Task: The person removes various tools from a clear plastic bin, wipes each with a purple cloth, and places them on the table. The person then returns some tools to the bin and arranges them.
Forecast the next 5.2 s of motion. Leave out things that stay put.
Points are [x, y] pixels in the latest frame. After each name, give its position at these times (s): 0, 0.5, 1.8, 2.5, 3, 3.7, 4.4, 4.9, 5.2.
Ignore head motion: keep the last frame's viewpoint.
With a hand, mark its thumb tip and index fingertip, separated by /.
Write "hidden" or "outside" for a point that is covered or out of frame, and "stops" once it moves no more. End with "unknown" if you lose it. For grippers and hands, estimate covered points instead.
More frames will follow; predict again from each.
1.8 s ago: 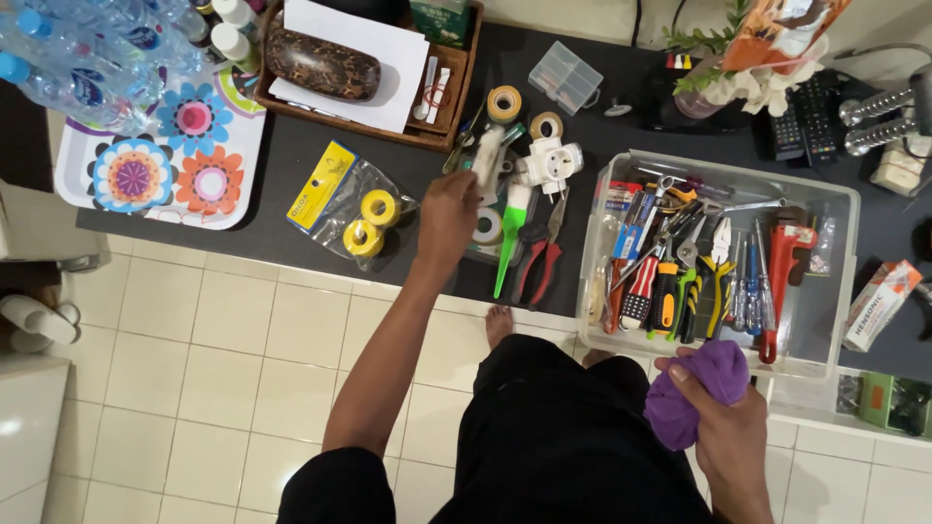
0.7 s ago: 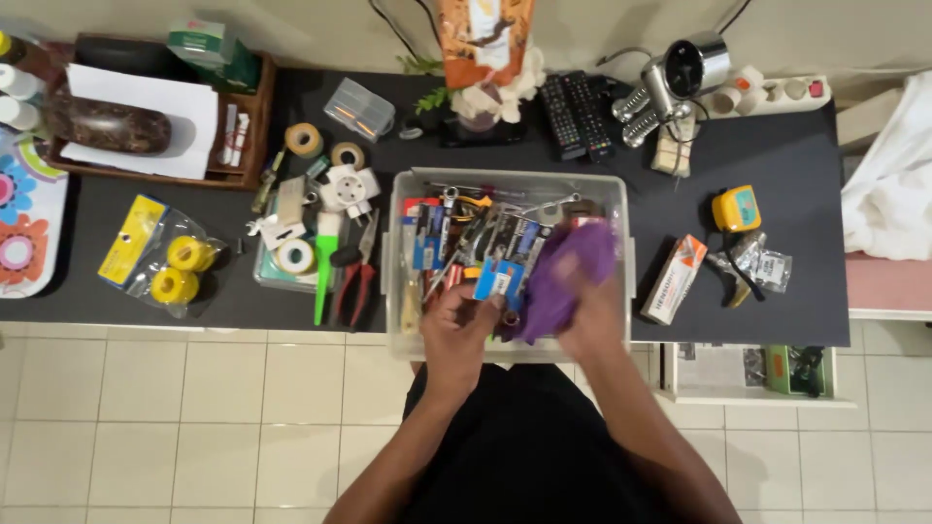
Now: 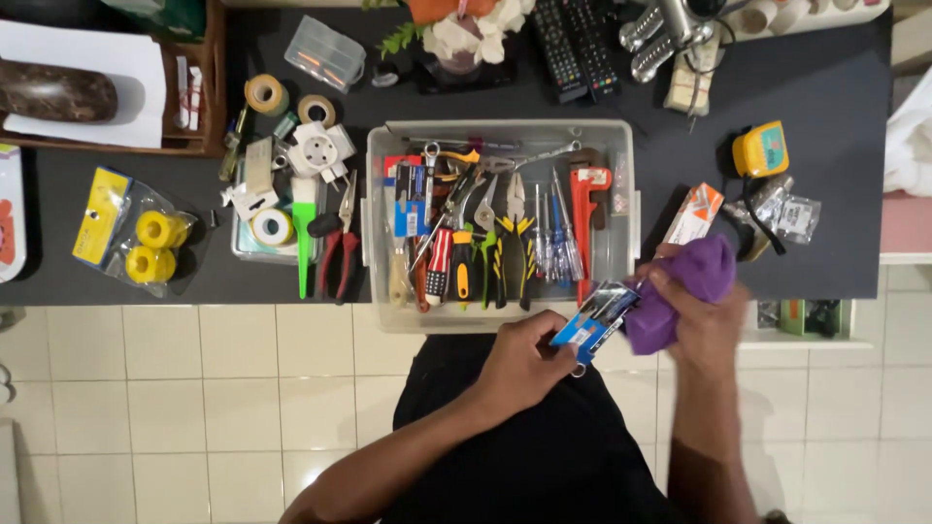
purple cloth: [681, 288] [592, 314] [552, 311] [522, 324] [511, 264] [646, 264] [612, 297] [545, 335] [551, 347]
wrench pack with blue card: [596, 322] [559, 270] [530, 217] stops
yellow translucent screwdriver: [233, 146] [233, 146] [233, 146] [216, 152] [457, 236] [559, 257] [593, 264] [498, 316] [491, 319]
left hand: [579, 347]/[575, 344] [559, 301]/[550, 314] [294, 214]/[310, 214] [207, 193]/[214, 190] [439, 287]/[428, 278] [534, 306]/[552, 325] [563, 323]/[575, 323] [494, 297]/[500, 306] [470, 286]/[481, 290]
right hand: [650, 271]/[665, 245] [558, 306]/[584, 295] [523, 292]/[536, 282] [495, 309]/[508, 290] [529, 246]/[520, 220] [706, 245]/[681, 219] [603, 303]/[582, 268] [513, 353]/[525, 309] [511, 361]/[528, 319]

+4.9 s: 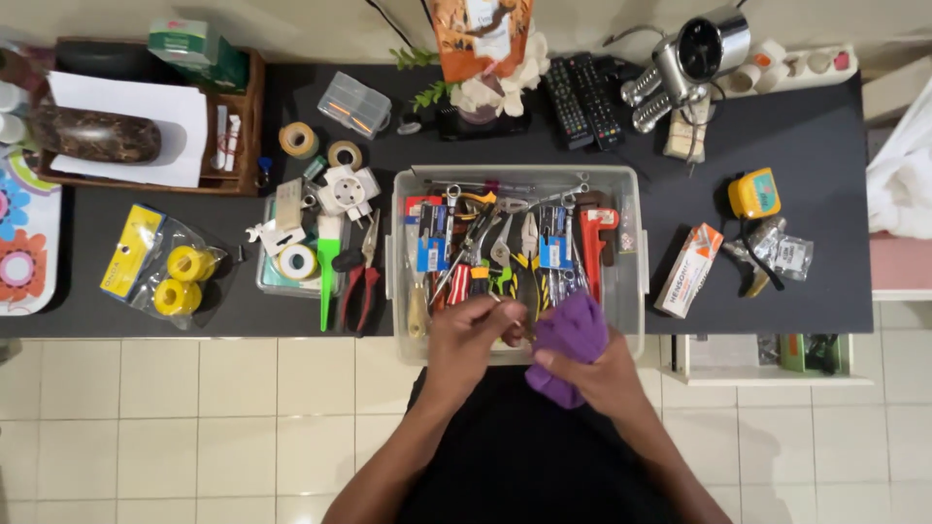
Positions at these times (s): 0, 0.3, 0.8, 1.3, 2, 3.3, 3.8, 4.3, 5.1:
purple cloth: [568, 346] [575, 357] [627, 315] [643, 314] [619, 316] [438, 311] [686, 303] [711, 327] [505, 331]
yellow translucent screwdriver: [521, 326] [516, 328] [571, 290] [570, 238] [553, 182] [552, 181] [552, 181] hidden hidden
small beige packet: [288, 202] [288, 202] [288, 202] [288, 202] [288, 202] [426, 278] [522, 297] [565, 187] [559, 189]
wrench with white card: [280, 234] [280, 234] [280, 234] [280, 234] [280, 234] [280, 234] [280, 234] [280, 234] [283, 202]
left hand: [525, 306]/[529, 315] [502, 294]/[512, 299] [524, 279]/[537, 280] [543, 234]/[536, 233] [514, 192]/[520, 190] [387, 301]/[396, 303] [502, 316]/[505, 306] [542, 203]/[549, 196] [274, 222]/[274, 203]
right hand: [536, 363]/[549, 320] [536, 370]/[552, 329] [602, 303]/[627, 283] [608, 304]/[638, 291] [594, 307]/[613, 283] [437, 302]/[453, 263] [699, 285]/[723, 271] [694, 315]/[709, 291] [483, 328]/[495, 297]

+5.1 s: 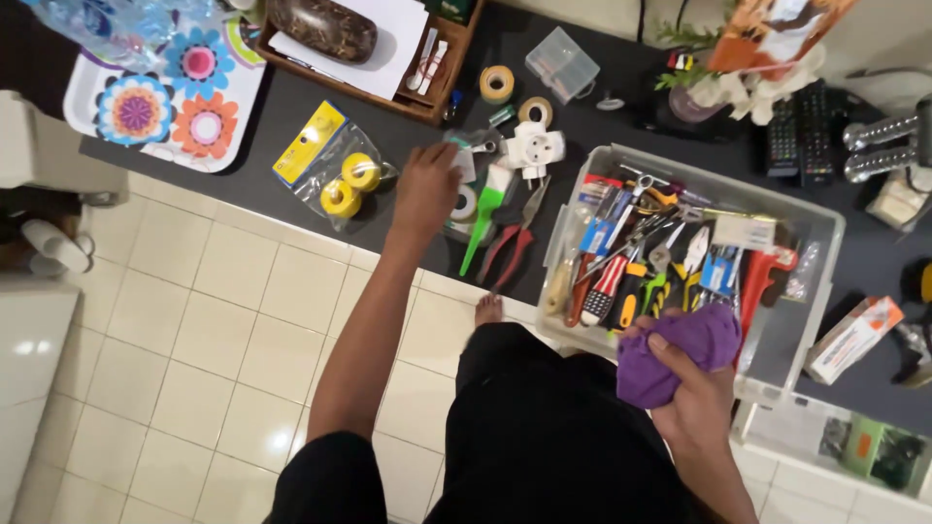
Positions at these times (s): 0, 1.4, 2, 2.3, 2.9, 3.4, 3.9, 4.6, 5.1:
purple cloth: [676, 354] [810, 367] [796, 389] [821, 413] [786, 391] [719, 393] [741, 413] [739, 397] [638, 369]
wrench with white card: [463, 157] [727, 369] [709, 342] [761, 386] [743, 356] [709, 322] [691, 267] [674, 254] [674, 254]
left hand: [450, 173]/[457, 156] [706, 351]/[698, 333] [730, 347]/[708, 321] [770, 398]/[771, 377] [764, 359]/[713, 371] [719, 307]/[711, 310] [690, 255]/[667, 273] [655, 252]/[654, 226] [454, 248]/[449, 249]
right hand: [655, 343]/[671, 318] [794, 339]/[858, 331] [773, 383]/[798, 339] [801, 375]/[822, 377] [750, 379]/[781, 356] [693, 387]/[702, 371] [718, 403]/[728, 381] [712, 391]/[722, 364] [608, 368]/[619, 341]

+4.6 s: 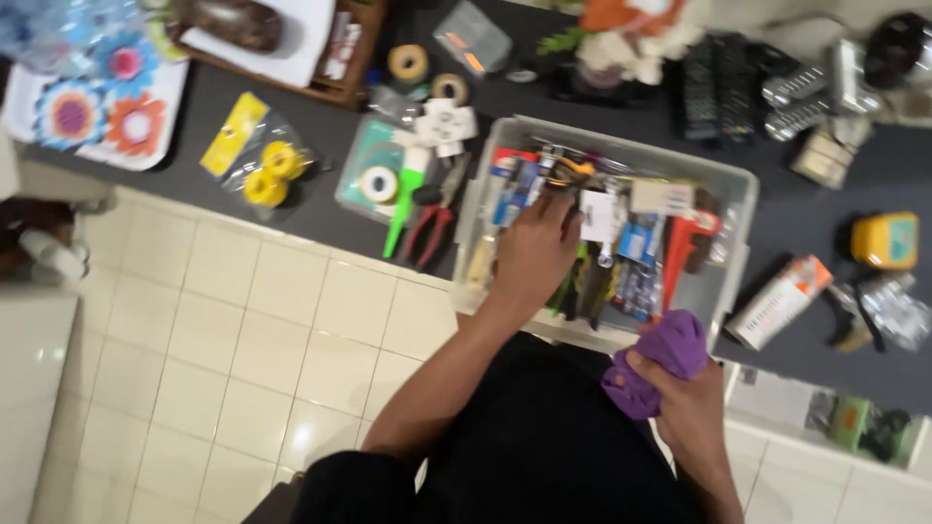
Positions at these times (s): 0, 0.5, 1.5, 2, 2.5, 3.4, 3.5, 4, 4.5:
purple cloth: [657, 362] [551, 334] [515, 349] [533, 357] [629, 303] [643, 307] [623, 313] [575, 333] [607, 328]
red-handled long-nose pliers: [437, 214] [437, 214] [437, 214] [437, 205] [504, 204] [618, 260] [605, 257] [529, 242] [601, 288]
left hand: [572, 217]/[570, 191] [389, 224]/[385, 225] [451, 253]/[426, 215] [436, 238]/[423, 195] [467, 237]/[489, 188] [579, 285]/[603, 258] [577, 282]/[591, 250] [531, 210]/[546, 224] [609, 274]/[596, 308]
right hand: [629, 356]/[644, 330] [521, 334]/[537, 309] [485, 341]/[509, 319] [509, 346]/[538, 317] [651, 265]/[650, 264] [599, 301]/[647, 281] [587, 306]/[621, 293] [562, 347]/[576, 328] [587, 341]/[593, 323]

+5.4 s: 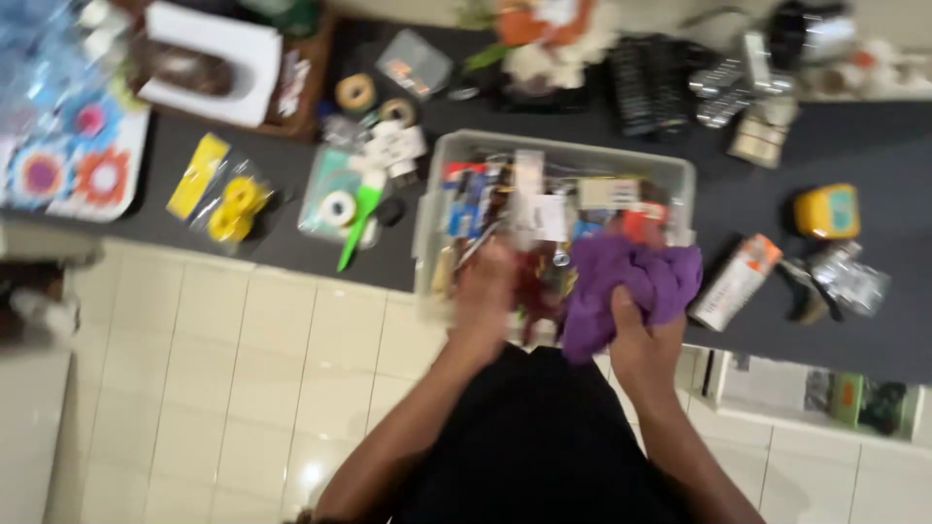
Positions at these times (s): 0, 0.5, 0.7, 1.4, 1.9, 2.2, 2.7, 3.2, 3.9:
purple cloth: [626, 288] [650, 211] [657, 245] [628, 275] [708, 293] [659, 328] [678, 356] [671, 359] [606, 338]
red-handled long-nose pliers: [529, 255] [562, 309] [564, 295] [578, 289] [604, 311] [596, 301] [586, 261] [588, 256] [541, 262]
green brush with white bristles: [361, 213] [361, 213] [361, 213] [361, 213] [361, 213] [361, 213] [361, 213] [361, 213] [334, 208]
left hand: [508, 243]/[551, 253] [563, 313]/[565, 320] [557, 294]/[571, 309] [575, 291]/[581, 303] [611, 319]/[601, 321] [594, 290]/[596, 287] [583, 240]/[588, 249] [595, 244]/[583, 243] [361, 245]/[359, 226]
right hand: [608, 294]/[633, 268] [706, 163]/[694, 166] [713, 217]/[664, 185] [600, 272]/[621, 225] [717, 281]/[704, 257] [619, 315]/[653, 301] [663, 329]/[688, 331] [661, 332]/[678, 335] [585, 316]/[638, 328]

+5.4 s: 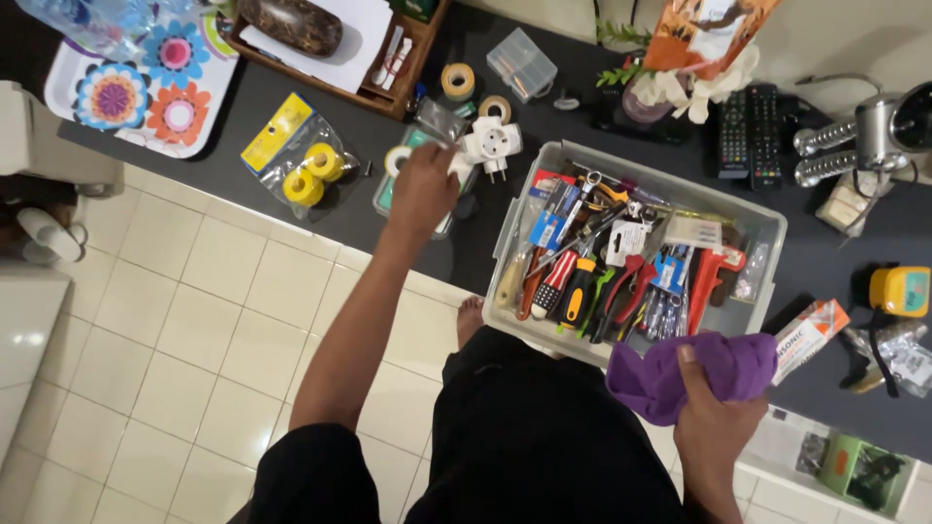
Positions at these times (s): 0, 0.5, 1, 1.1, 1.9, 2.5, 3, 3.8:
purple cloth: [690, 374] [680, 346] [684, 347] [685, 350] [667, 332] [594, 325] [657, 379] [902, 487]
green brush with white bristles: [459, 175] [459, 175] [459, 175] [459, 175] [502, 212] [655, 300] [749, 341] [739, 315]
left hand: [450, 176]/[455, 151] [448, 206]/[452, 187] [419, 178]/[410, 159] [422, 182]/[414, 163] [485, 229]/[473, 207] [564, 299]/[565, 304] [596, 289]/[594, 292] [660, 262]/[649, 251]
right hand: [683, 344]/[712, 351] [678, 317]/[697, 325] [680, 317]/[700, 319] [680, 320]/[697, 324] [701, 313]/[683, 296] [568, 328]/[583, 327] [637, 383]/[645, 378] [876, 467]/[881, 469]

